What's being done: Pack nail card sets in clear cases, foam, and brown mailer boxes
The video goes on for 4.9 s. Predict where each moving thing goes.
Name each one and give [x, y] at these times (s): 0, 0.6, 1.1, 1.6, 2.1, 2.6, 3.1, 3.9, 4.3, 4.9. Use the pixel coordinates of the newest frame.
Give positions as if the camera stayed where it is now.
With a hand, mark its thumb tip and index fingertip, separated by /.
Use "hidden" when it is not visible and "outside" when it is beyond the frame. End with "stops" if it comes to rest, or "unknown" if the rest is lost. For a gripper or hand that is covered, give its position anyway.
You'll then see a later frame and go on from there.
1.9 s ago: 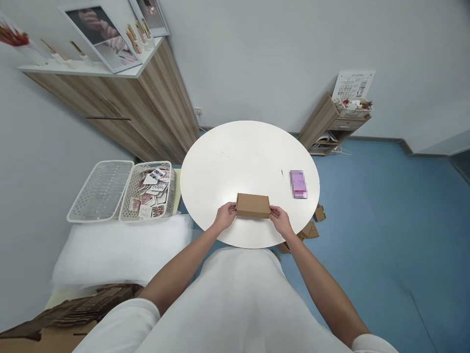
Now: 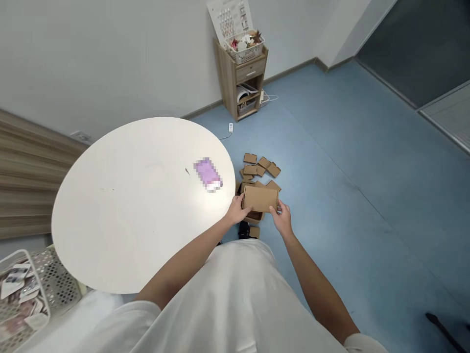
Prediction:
white card of dark press-on nails: [17, 274] [17, 274] [17, 274] [17, 274] [17, 274] [17, 274] [17, 274] [19, 278] outside [90, 325]
left hand: [251, 208]/[247, 195] [227, 221]/[224, 214] [180, 246]/[179, 239] [129, 281]/[132, 271] [84, 346]/[84, 339] outside outside outside/[17, 282] outside [69, 342]/[70, 321]
right hand: [271, 208]/[277, 198] [262, 208]/[262, 201] [203, 195]/[205, 181] [159, 220]/[160, 205] [107, 296]/[105, 290] outside/[31, 341] [15, 310]/[24, 299] [12, 293]/[29, 274] outside/[0, 306] [76, 339]/[93, 316]

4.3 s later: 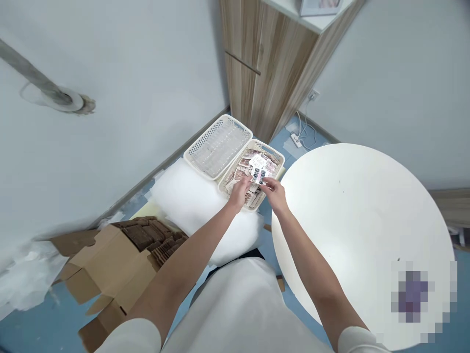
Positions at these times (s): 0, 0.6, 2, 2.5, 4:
white card of dark press-on nails: [258, 176] [287, 275] [312, 262] [317, 260] [303, 246]
left hand: [245, 177]/[253, 176] [285, 273]/[287, 254] [300, 258]/[310, 252] [300, 264]/[308, 259] [290, 258]/[298, 252]
right hand: [262, 185]/[263, 179] [303, 294]/[301, 280] [321, 286]/[322, 275] [324, 278]/[327, 264] [297, 269]/[300, 253]

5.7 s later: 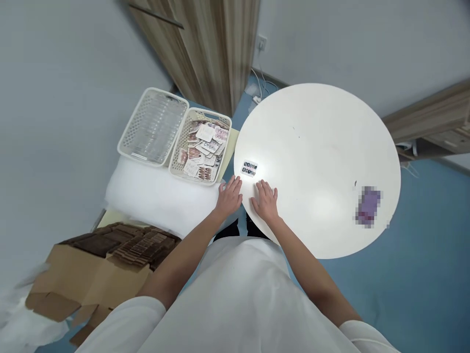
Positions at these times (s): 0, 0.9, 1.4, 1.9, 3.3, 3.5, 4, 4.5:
clear hinged plastic case: hidden hidden hidden hidden hidden hidden [148, 155] [150, 165]
left hand: [241, 194]/[243, 182] [199, 232]/[200, 218] [169, 209]/[168, 196] [154, 160]/[152, 153] [147, 163]/[144, 153] [147, 163]/[145, 153] [146, 164]/[145, 151] [150, 174]/[148, 164]
right hand: [254, 198]/[257, 184] [226, 211]/[219, 202] [197, 190]/[193, 181] [168, 153]/[164, 148] [152, 158]/[152, 158] [152, 156]/[154, 157] [150, 156]/[141, 150] [153, 162]/[156, 151]

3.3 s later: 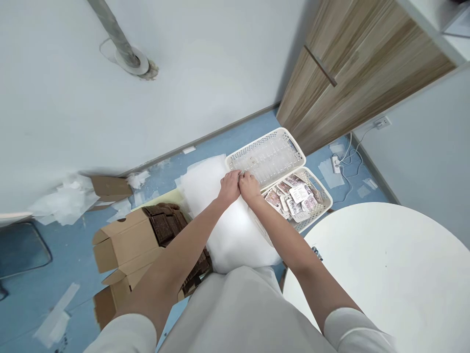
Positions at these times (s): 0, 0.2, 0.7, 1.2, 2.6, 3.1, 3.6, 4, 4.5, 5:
clear hinged plastic case: hidden hidden [245, 179] [255, 209] outside outside outside outside outside outside
left hand: [238, 183]/[242, 173] [238, 183]/[242, 174] [237, 184]/[244, 173] [249, 216]/[249, 201] outside outside outside outside outside outside
right hand: [243, 181]/[241, 178] [245, 179]/[243, 178] [247, 183]/[244, 173] [263, 215]/[269, 204] outside outside outside outside outside outside

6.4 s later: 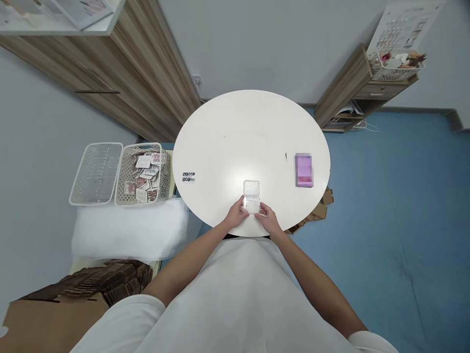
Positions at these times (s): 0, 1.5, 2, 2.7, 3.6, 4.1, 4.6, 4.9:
white card of dark press-on nails: [189, 177] [189, 177] [189, 177] [189, 177] [189, 177] [201, 181] [244, 187] [254, 184]
clear hinged plastic case: [251, 201] [253, 182] stops
left hand: [250, 214]/[246, 196] [248, 198]/[245, 185] [248, 198]/[244, 185] [189, 192]/[185, 183] [187, 185]/[186, 172] [197, 189]/[197, 174] [240, 196]/[241, 180] [249, 193]/[250, 178]
right hand: [256, 214]/[259, 202] [260, 196]/[258, 187] [259, 197]/[260, 186] [224, 198]/[223, 189] [196, 183]/[196, 173] [207, 188]/[209, 175] [251, 195]/[251, 181] [260, 192]/[259, 178]

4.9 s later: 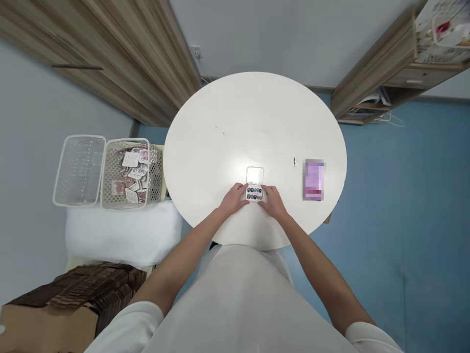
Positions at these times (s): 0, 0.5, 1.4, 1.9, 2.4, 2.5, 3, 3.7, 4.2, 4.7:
white card of dark press-on nails: [254, 193] [253, 193] [253, 193] [253, 193] [252, 195] [252, 198] [249, 219] [227, 242] [222, 239] [220, 239]
clear hinged plastic case: [255, 187] [255, 187] [255, 187] [254, 188] [253, 190] [252, 192] [250, 213] [230, 234] [224, 234] [222, 234]
left hand: [248, 202]/[250, 185] [247, 203]/[249, 185] [247, 202]/[248, 184] [243, 198]/[241, 186] [243, 195]/[245, 189] [243, 196]/[244, 191] [239, 216]/[240, 207] [219, 235]/[225, 226] [214, 233]/[219, 225] [212, 231]/[218, 224]
right hand: [260, 202]/[260, 185] [259, 203]/[258, 186] [259, 202]/[259, 186] [261, 194]/[264, 182] [261, 193]/[261, 183] [261, 195]/[260, 186] [259, 216]/[260, 204] [238, 241]/[242, 224] [234, 241]/[239, 225] [228, 247]/[236, 233]

